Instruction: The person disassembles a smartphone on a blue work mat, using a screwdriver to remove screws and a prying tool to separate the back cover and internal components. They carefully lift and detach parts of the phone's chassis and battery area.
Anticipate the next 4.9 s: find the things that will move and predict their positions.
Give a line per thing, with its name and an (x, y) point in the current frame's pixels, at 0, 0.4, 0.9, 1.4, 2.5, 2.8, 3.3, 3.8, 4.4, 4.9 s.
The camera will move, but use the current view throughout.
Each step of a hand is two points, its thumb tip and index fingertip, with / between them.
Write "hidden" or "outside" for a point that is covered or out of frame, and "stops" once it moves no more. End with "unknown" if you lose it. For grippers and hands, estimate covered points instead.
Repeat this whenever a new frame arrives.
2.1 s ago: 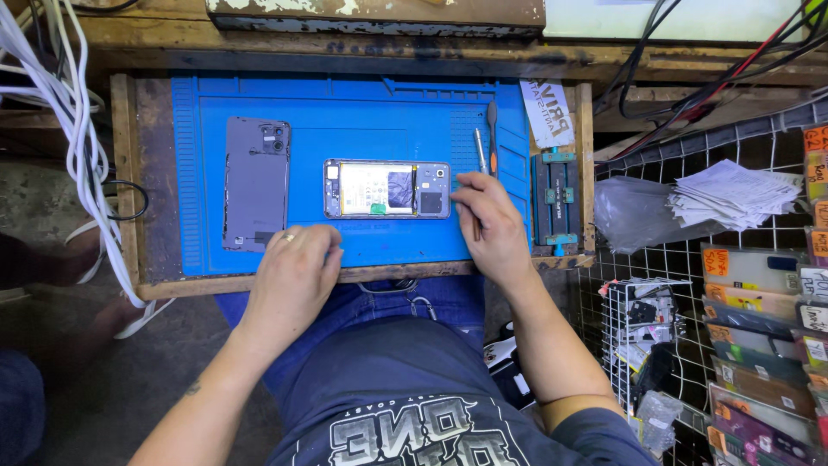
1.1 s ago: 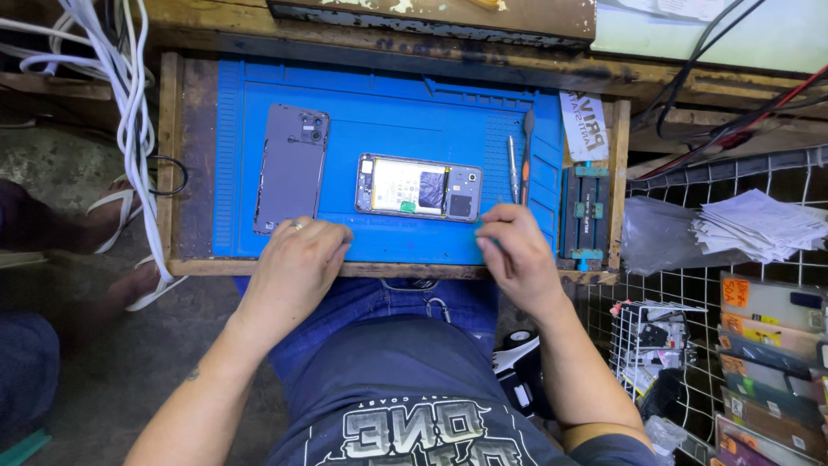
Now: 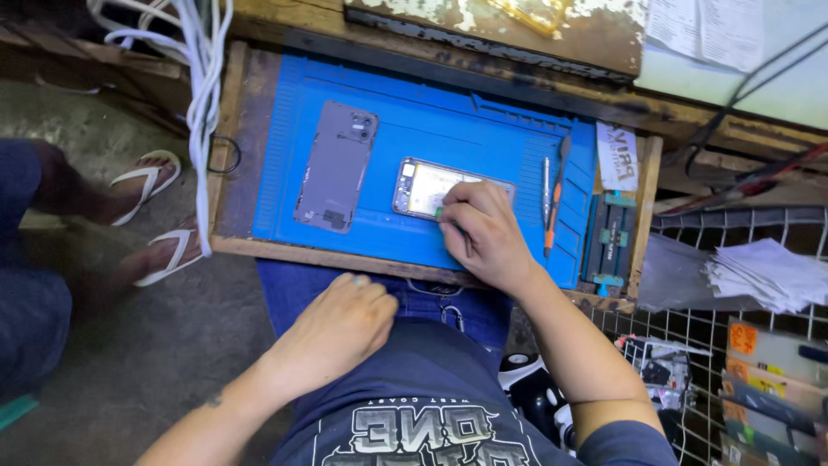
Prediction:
brown-handled prying blade: hidden hidden (329, 247) (517, 193) (469, 165) stops
left hand: (384, 326)/(376, 323) (271, 323)/(270, 318) (280, 329)/(264, 333) (399, 235)/(397, 167) (419, 215)/(407, 132) (418, 215)/(408, 132) (419, 216)/(410, 138) stops
right hand: (444, 228)/(446, 221) (393, 231)/(389, 218) (331, 309)/(334, 297) (486, 190)/(475, 177) (449, 168)/(444, 154) (447, 172)/(440, 157) stops

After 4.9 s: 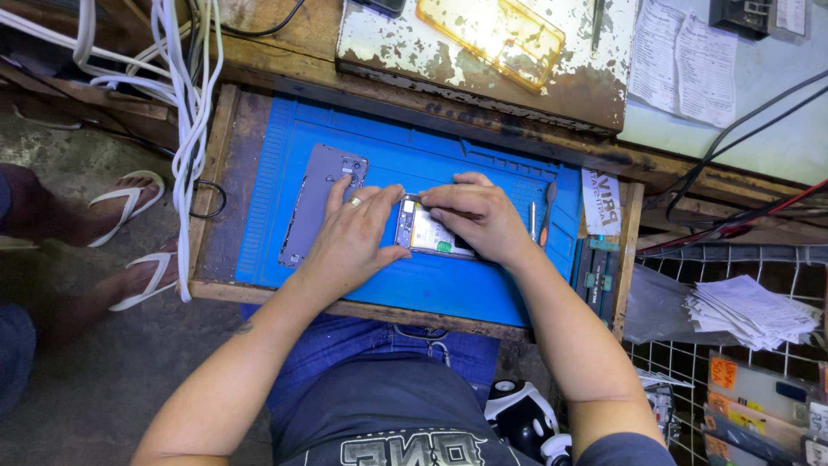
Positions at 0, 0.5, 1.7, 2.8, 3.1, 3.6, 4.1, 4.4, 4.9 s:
brown-handled prying blade: (450, 211) (450, 214) (463, 180) (455, 177) (452, 174) (457, 174) (454, 178) (455, 177) (485, 180)
left hand: (407, 257)/(397, 186) (407, 258)/(397, 186) (405, 192)/(395, 188) (409, 187)/(396, 189) (404, 184)/(398, 185) (399, 185)/(396, 183) (400, 186)/(390, 187) (394, 186)/(383, 191) (385, 261)/(370, 258)
right hand: (433, 215)/(426, 202) (432, 218)/(425, 206) (460, 203)/(454, 186) (455, 208)/(450, 182) (453, 209)/(447, 181) (455, 210)/(447, 181) (453, 213)/(445, 182) (453, 212)/(446, 184) (459, 177)/(453, 165)

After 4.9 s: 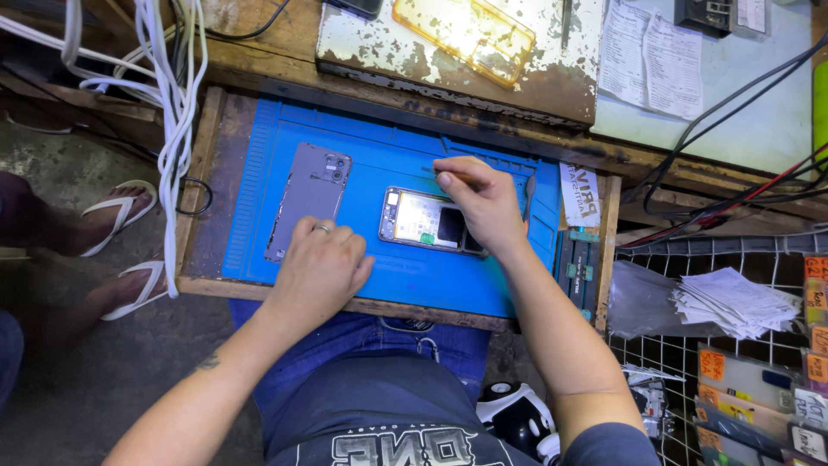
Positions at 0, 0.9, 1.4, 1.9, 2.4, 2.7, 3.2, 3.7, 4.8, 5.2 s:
brown-handled prying blade: (463, 179) (427, 183) (430, 177) (426, 187) (426, 188) (438, 180) (436, 185) (439, 186) (448, 193) (439, 212)
left hand: (369, 260)/(354, 257) (387, 243)/(372, 235) (386, 246)/(374, 234) (386, 246)/(374, 235) (386, 247)/(375, 236) (386, 245)/(375, 233) (391, 193)/(380, 199) (364, 216)/(355, 222) (361, 269)/(356, 271) (343, 283)/(337, 288)
right hand: (438, 177)/(433, 166) (407, 183)/(413, 186) (413, 181)/(416, 183) (407, 190)/(411, 192) (406, 194)/(410, 197) (418, 185)/(421, 186) (419, 186)/(412, 179) (417, 187)/(412, 181) (427, 194)/(420, 181) (419, 210)/(414, 203)

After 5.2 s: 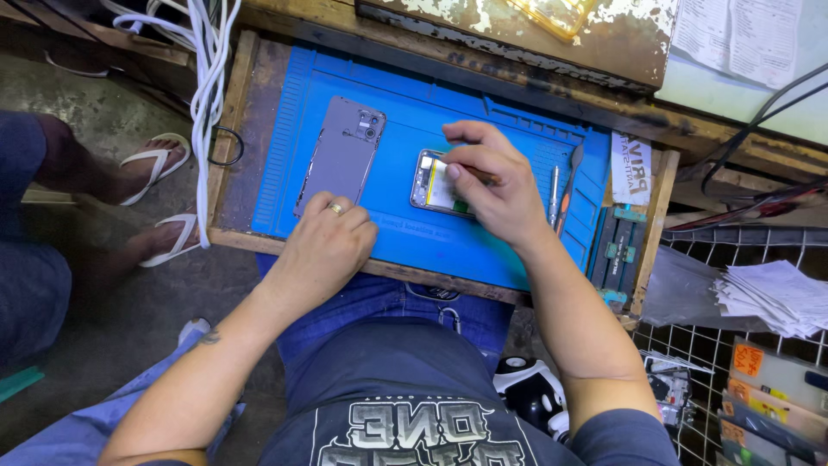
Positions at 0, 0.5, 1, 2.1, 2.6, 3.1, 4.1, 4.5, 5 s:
opened smartphone with exposed battery: (450, 188) (450, 188) (450, 188) (450, 188) (450, 188) (495, 194) (459, 223) (480, 231) (474, 235)
brown-handled prying blade: (474, 171) (393, 253) (386, 238) (335, 314) (469, 288) (586, 266) (503, 198) (550, 274) (525, 329)
left hand: (366, 242)/(360, 246) (348, 239)/(336, 243) (311, 330)/(295, 312) (314, 303)/(316, 295) (299, 310)/(279, 297) (456, 225)/(481, 161) (471, 308)/(450, 244) (484, 292)/(475, 215) (476, 289)/(468, 210)
right hand: (452, 168)/(447, 160) (389, 248)/(391, 233) (398, 234)/(398, 228) (334, 309)/(339, 295) (368, 337)/(382, 323) (560, 259)/(563, 245) (489, 187)/(488, 160) (531, 260)/(534, 245) (511, 314)/(519, 305)

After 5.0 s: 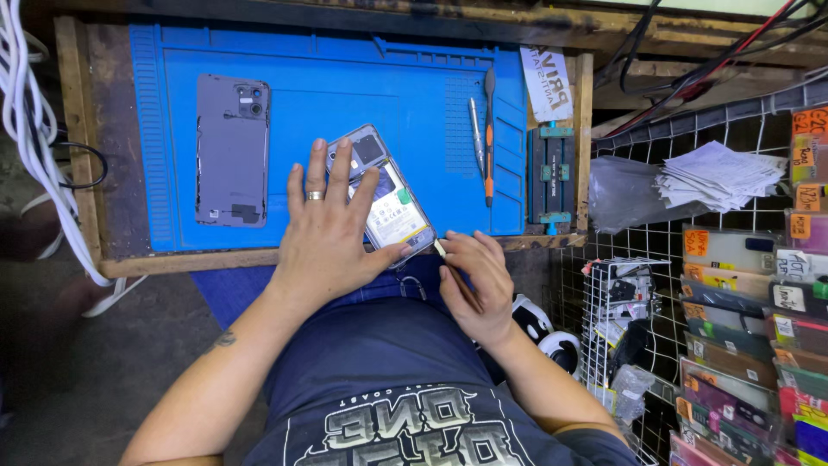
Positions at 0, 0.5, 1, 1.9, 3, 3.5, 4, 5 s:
brown-handled prying blade: (459, 278) (454, 281) (463, 268) (449, 203) (454, 198) (456, 188) (462, 183) (461, 179)
left hand: (402, 251)/(371, 171) (413, 251)/(363, 181) (386, 263)/(402, 189) (395, 228)/(377, 152) stops
right hand: (443, 266)/(447, 256) (442, 263)/(446, 253) (446, 254)/(451, 244) (431, 188)/(438, 179) (436, 185)/(437, 176) (435, 180)/(434, 170) stops

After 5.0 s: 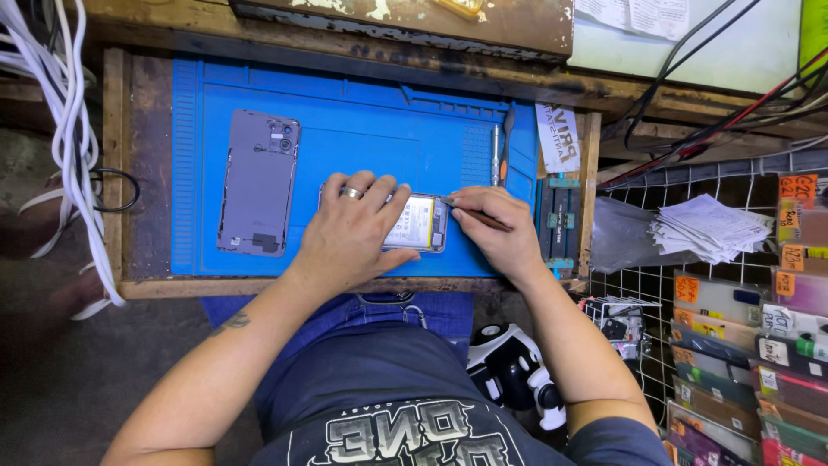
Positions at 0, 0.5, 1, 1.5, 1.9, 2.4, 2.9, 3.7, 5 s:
brown-handled prying blade: (481, 216) (484, 212) (477, 211) (478, 214) (472, 212) (476, 213) (475, 212) (475, 210) (463, 212)
right hand: (457, 213)/(457, 203) (458, 212)/(458, 203) (453, 212)/(452, 204) (453, 212)/(453, 203) (445, 211)/(445, 202) (448, 211)/(448, 202) (447, 210)/(449, 201) (446, 211)/(446, 204) (439, 212)/(439, 202)

